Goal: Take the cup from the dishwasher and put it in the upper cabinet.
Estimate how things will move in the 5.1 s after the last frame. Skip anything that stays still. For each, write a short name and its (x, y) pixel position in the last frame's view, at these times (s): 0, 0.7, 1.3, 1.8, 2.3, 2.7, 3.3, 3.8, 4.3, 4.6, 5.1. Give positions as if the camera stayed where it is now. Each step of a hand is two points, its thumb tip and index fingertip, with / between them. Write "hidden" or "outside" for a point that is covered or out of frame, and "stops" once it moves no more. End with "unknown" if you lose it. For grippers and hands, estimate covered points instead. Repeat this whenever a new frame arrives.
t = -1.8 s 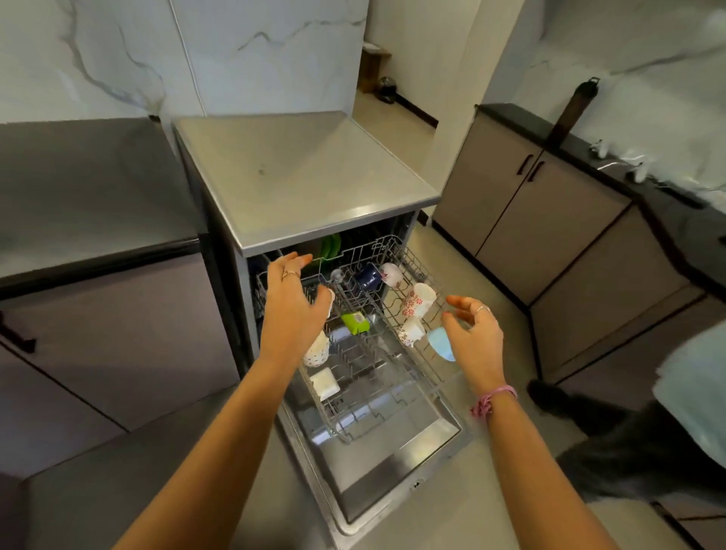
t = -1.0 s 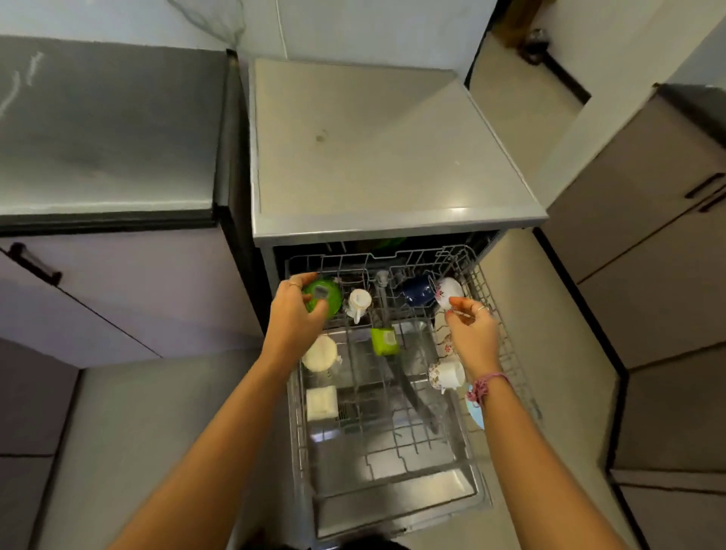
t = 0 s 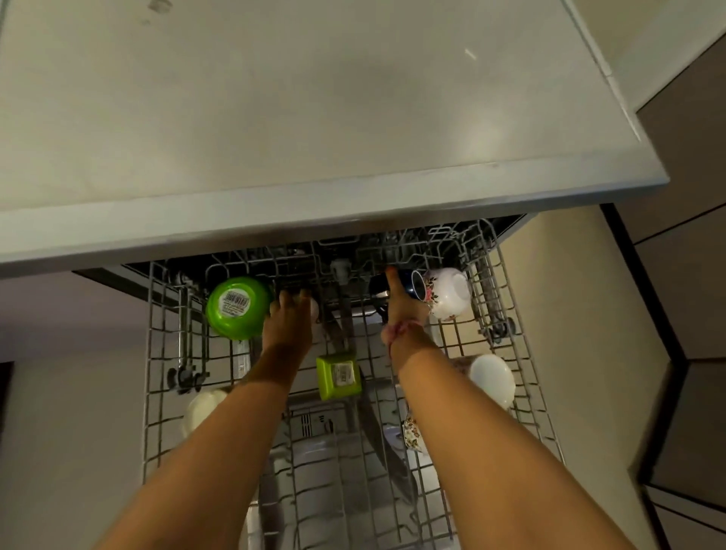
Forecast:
small white cup with blue flower: (311, 307) (281, 318) hidden hidden hidden hidden hidden hidden hidden hidden hidden
left hand: (307, 326)/(302, 286) (309, 336)/(282, 271) unknown
right hand: (387, 267)/(408, 288) (383, 290)/(412, 285) unknown

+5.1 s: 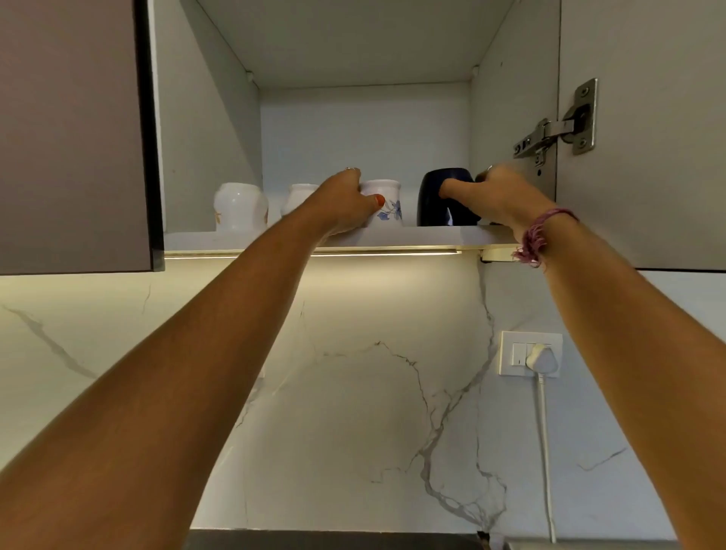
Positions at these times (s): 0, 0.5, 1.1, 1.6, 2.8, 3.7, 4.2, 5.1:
left hand: (381, 196)/(363, 181) (387, 212)/(384, 157) outside/(424, 424) unknown
right hand: (440, 183)/(464, 200) (490, 212)/(510, 180) outside unknown

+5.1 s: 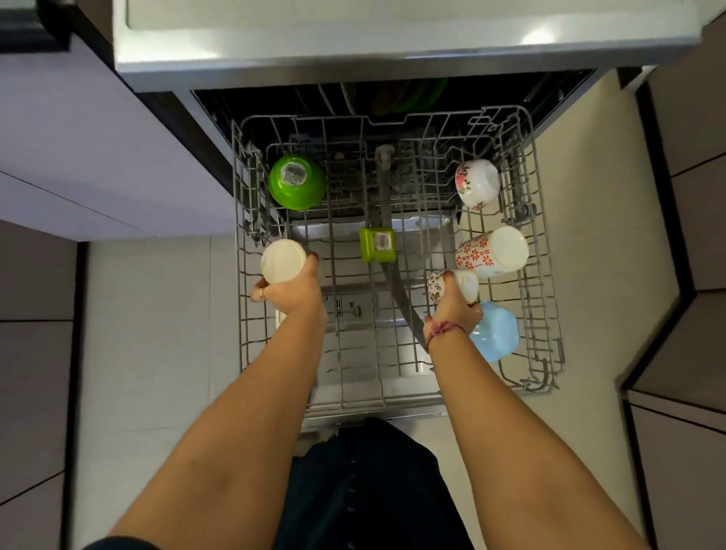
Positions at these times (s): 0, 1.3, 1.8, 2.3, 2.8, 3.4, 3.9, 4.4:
cream mug with lattice pattern: (284, 264) outside hidden hidden hidden hidden hidden hidden
small white cup with multicolored floral band: (454, 287) (267, 351) hidden hidden hidden hidden hidden hidden
left hand: (316, 252)/(268, 278) outside unknown
right hand: (446, 266)/(459, 286) (196, 360)/(326, 314) unknown

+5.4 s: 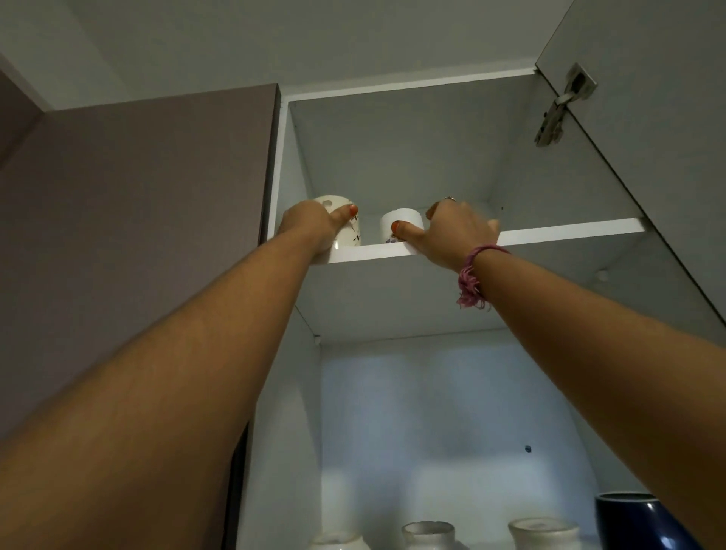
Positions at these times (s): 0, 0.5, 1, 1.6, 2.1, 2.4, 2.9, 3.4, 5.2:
left hand: (353, 203)/(317, 216) (336, 218)/(322, 216) (347, 269)/(327, 238) (450, 449)/(374, 348) unknown
right hand: (396, 218)/(427, 222) (412, 215)/(414, 247) (428, 247)/(434, 220) (533, 455)/(543, 370) unknown

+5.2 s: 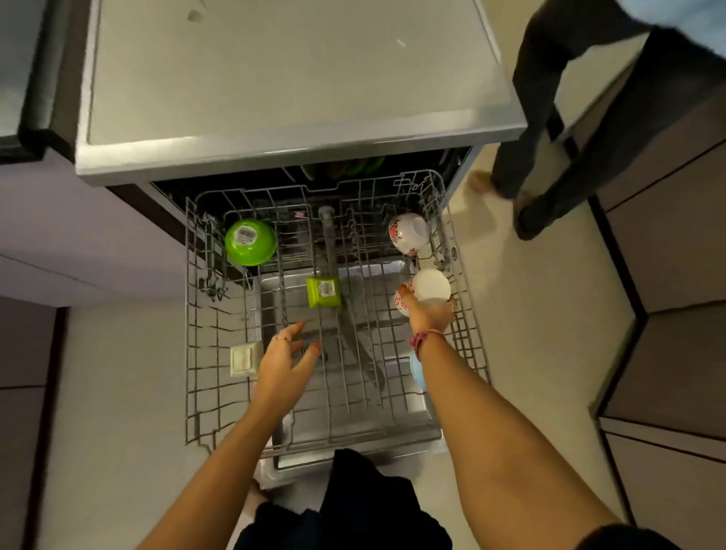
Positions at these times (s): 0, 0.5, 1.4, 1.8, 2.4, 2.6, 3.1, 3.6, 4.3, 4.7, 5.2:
white mug with red flowers: hidden (416, 299) outside outside hidden hidden hidden hidden hidden hidden hidden
left hand: (314, 343)/(300, 320) (321, 350)/(307, 326) outside unknown

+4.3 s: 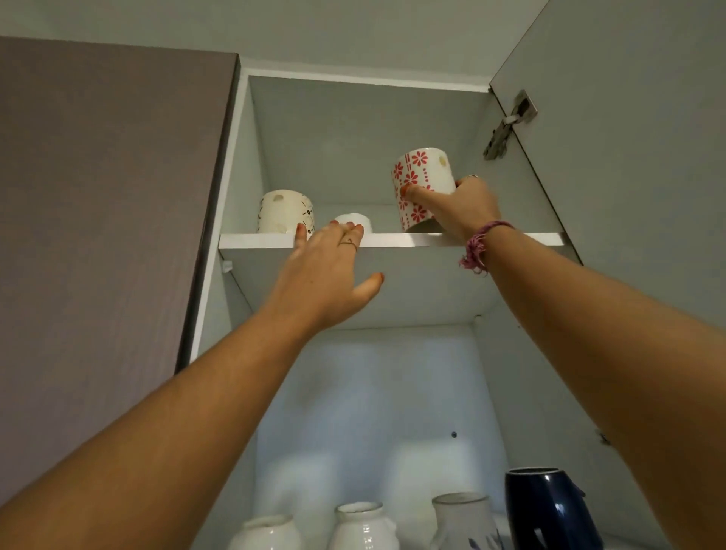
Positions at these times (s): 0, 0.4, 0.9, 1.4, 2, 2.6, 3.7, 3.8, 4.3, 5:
white mug with red flowers: (424, 189) (421, 207) (423, 211) (423, 211) (423, 211) (423, 211) (423, 211) hidden hidden hidden
brown cabinet door with taped drawing: (635, 153) (635, 153) (635, 153) (635, 153) (635, 153) hidden hidden outside (473, 216) (449, 352)
left hand: (383, 266)/(360, 217) (383, 270)/(358, 212) (395, 305)/(361, 235) outside/(401, 432) unknown
right hand: (398, 186)/(430, 191) (402, 213)/(439, 216) (434, 225)/(464, 210) (565, 480)/(581, 405) unknown

